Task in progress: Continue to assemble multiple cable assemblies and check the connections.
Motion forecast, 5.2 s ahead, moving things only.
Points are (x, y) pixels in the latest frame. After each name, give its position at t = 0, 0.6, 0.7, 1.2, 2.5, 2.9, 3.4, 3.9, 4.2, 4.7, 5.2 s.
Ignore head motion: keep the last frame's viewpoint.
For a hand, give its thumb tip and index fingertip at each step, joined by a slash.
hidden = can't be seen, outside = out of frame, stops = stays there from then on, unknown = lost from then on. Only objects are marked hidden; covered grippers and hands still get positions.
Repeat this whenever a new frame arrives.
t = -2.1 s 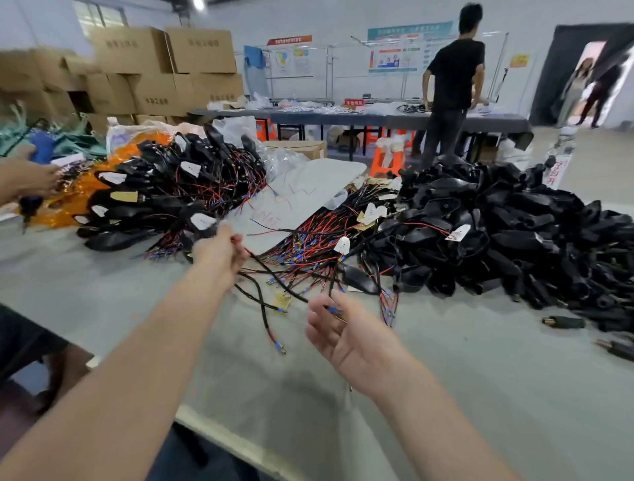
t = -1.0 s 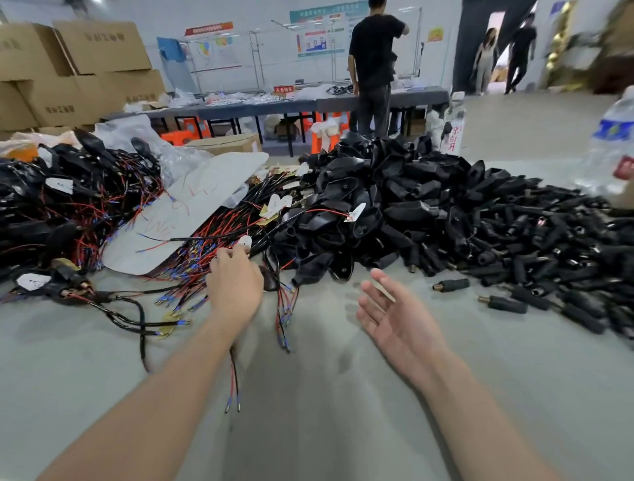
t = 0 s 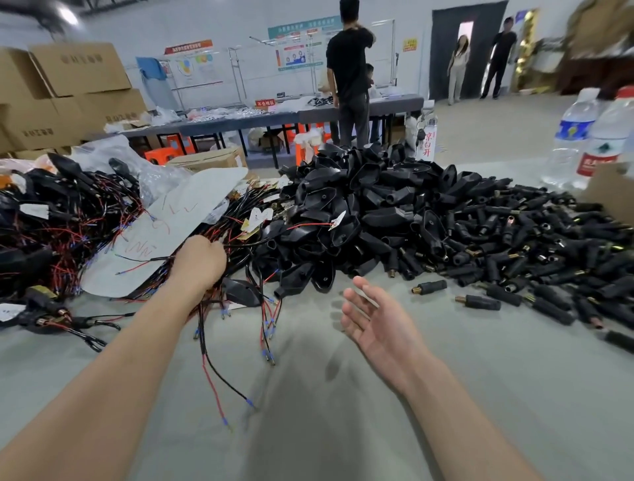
red and black cable with white LED board: (201, 317) (280, 287) (277, 317) (276, 326) (308, 321) (311, 320) (316, 327) (312, 329) (313, 331) stops
black stem with brass threaded tip: (480, 303) (480, 303) (480, 303) (480, 303) (480, 303) (480, 303) (480, 303) (474, 303) (446, 302) (429, 307) (421, 312)
left hand: (210, 244)/(217, 260) (238, 228)/(239, 211) (250, 258)/(242, 245) (227, 291)/(205, 265) (344, 314)/(351, 315) (337, 312)/(343, 313) (355, 322)/(357, 323) (352, 320)/(353, 322) (357, 321)/(356, 325) (359, 325)/(360, 327) (361, 328)/(360, 330)
right hand: (355, 285)/(347, 279) (364, 300)/(340, 303) (372, 302)/(347, 309) (342, 349)/(330, 339) (392, 306)/(382, 299) (400, 301)/(390, 293) (391, 305)/(385, 297) (466, 307)/(465, 290) (442, 306)/(430, 291) (430, 312)/(412, 299) (422, 316)/(404, 305)

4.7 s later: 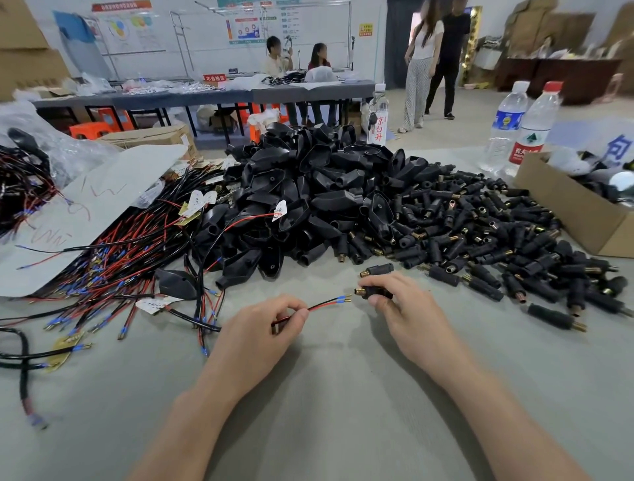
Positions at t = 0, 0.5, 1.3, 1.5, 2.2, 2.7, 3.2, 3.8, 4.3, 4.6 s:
red and black cable with white LED board: (253, 326) (252, 327) (253, 326) (256, 326) (235, 332) (238, 331) (257, 337) (271, 341) stops
black stem with brass threaded tip: (374, 292) (367, 297) (379, 275) (379, 278) (403, 297) stops
black plastic lamp housing: (240, 269) (240, 269) (240, 269) (240, 269) (240, 269) (238, 271) (387, 298) (361, 288) (345, 293) (344, 293)
left hand: (303, 314)/(304, 316) (305, 317)/(304, 319) (299, 306)/(293, 320) (304, 306)/(300, 316) (299, 313)/(299, 315) (301, 314)/(306, 307) (305, 306)/(294, 315) (320, 315)/(310, 328) (322, 316)/(312, 328) (324, 314)/(315, 321)
right hand: (375, 296)/(358, 284) (367, 301)/(350, 291) (381, 280)/(366, 265) (374, 278)/(365, 264) (326, 272)/(317, 252) (253, 268)/(223, 245) (376, 265)/(362, 281) (345, 290)/(348, 260) (334, 296)/(340, 278) (330, 297)/(337, 280)

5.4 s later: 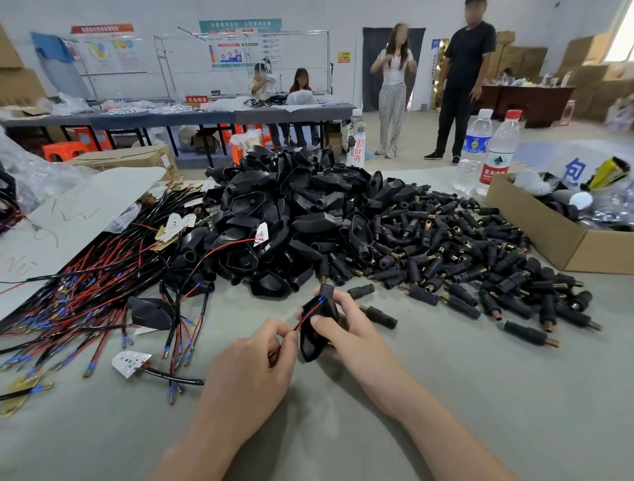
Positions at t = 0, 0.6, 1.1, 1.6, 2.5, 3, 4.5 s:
red and black cable with white LED board: (248, 372) (251, 365) (253, 363) (273, 343) (303, 323) (322, 316) (347, 292)
black plastic lamp housing: (317, 325) (303, 336) (290, 341) (286, 338) (290, 330) (287, 340) (305, 316)
left hand: (295, 335)/(289, 349) (300, 335)/(308, 334) (312, 345)/(311, 314) (306, 340)/(305, 325) (288, 337)/(292, 336) (293, 339)/(299, 333) (295, 337)/(288, 335)
right hand: (312, 319)/(308, 301) (317, 302)/(301, 301) (315, 303)/(302, 303) (344, 287)/(329, 289) (340, 295)/(329, 294) (336, 301)/(334, 294) (327, 301)/(318, 295)

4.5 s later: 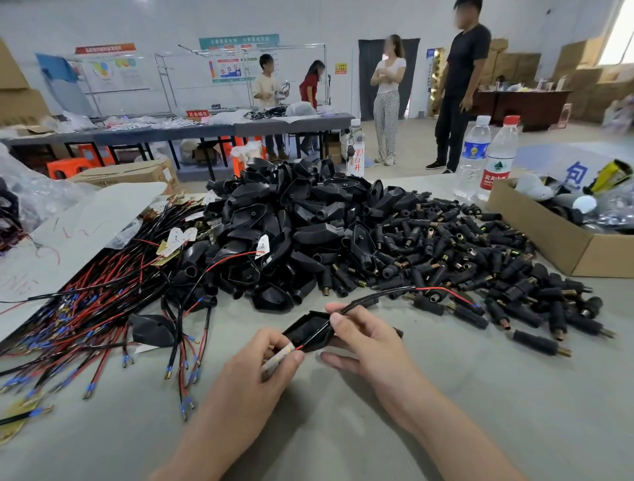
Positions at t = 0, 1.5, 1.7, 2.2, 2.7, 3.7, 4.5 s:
red and black cable with white LED board: (352, 305) (372, 305) (372, 305) (373, 300) (373, 302) (373, 308) (377, 311)
black plastic lamp housing: (309, 331) (301, 345) (299, 344) (296, 340) (295, 339) (306, 360) (301, 361)
left hand: (300, 354)/(292, 351) (300, 347)/(299, 324) (297, 350)/(300, 330) (305, 359)/(304, 330) (304, 357)/(303, 327) (296, 357)/(298, 348) (312, 375)/(306, 366)
right hand: (332, 315)/(322, 309) (329, 311)/(315, 322) (332, 311)/(317, 320) (348, 298)/(333, 306) (336, 314)/(337, 305) (332, 324)/(335, 317) (333, 330)/(335, 318)

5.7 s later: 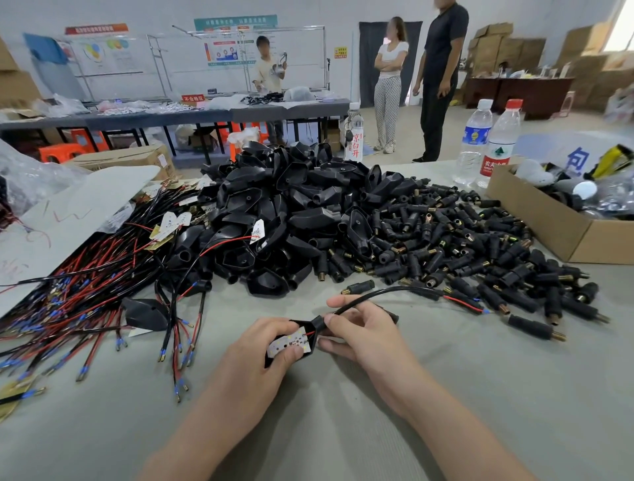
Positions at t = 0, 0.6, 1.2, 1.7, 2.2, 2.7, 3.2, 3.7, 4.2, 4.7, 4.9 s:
red and black cable with white LED board: (369, 295) (368, 294) (365, 296) (363, 298) (356, 303) (333, 303) (329, 303) stops
black plastic lamp housing: (292, 341) (295, 342) (295, 342) (292, 342) (285, 351) (264, 344) (249, 348) (247, 353) stops
left hand: (298, 346)/(304, 330) (297, 345)/(304, 328) (296, 341)/(303, 330) (316, 351)/(318, 321) (306, 345)/(313, 321) (280, 334)/(282, 337) (266, 338)/(268, 337) (266, 342)/(274, 338) (270, 342)/(267, 338) (273, 338)/(279, 331) (271, 343)/(279, 332)
right hand: (325, 317)/(325, 305) (324, 318)/(324, 306) (326, 316)/(325, 306) (322, 307)/(324, 304) (339, 289)/(316, 308) (393, 275)/(365, 281) (406, 269)/(390, 267) (412, 270)/(394, 269) stops

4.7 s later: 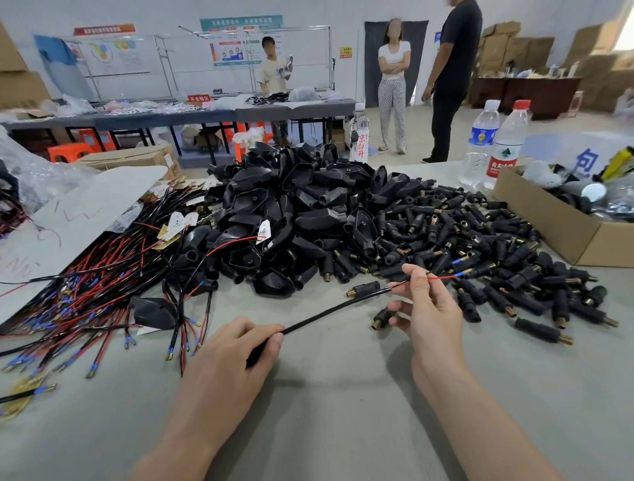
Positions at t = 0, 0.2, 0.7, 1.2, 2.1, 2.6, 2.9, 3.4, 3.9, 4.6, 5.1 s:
red and black cable with white LED board: (337, 307) (336, 308) (335, 308) (326, 299) (268, 340) (275, 342) (275, 339) (272, 347) (270, 342) (272, 340) (273, 337)
black stem with brass threaded tip: (383, 317) (383, 317) (383, 317) (383, 317) (379, 317) (386, 313) (373, 315) (386, 300) (381, 295) (383, 289) (384, 282)
black plastic lamp housing: (255, 353) (257, 352) (251, 346) (204, 362) (164, 345) stops
left hand: (279, 338)/(285, 331) (277, 342)/(285, 332) (273, 344)/(277, 335) (276, 324)/(268, 300) (323, 311)/(325, 307) (353, 326)/(356, 320) (350, 322)/(355, 322) (341, 321)/(336, 323) (347, 327)/(343, 330) (342, 320)/(338, 319) (337, 324)/(338, 324)
right hand: (417, 269)/(400, 267) (420, 267)/(402, 266) (419, 268)/(400, 269) (395, 269)/(377, 274) (356, 324)/(361, 296) (371, 297)/(364, 301) (385, 279)/(367, 303) (389, 282)/(372, 285) (385, 276)/(370, 279) (384, 274)/(376, 277) (384, 271)/(375, 276)

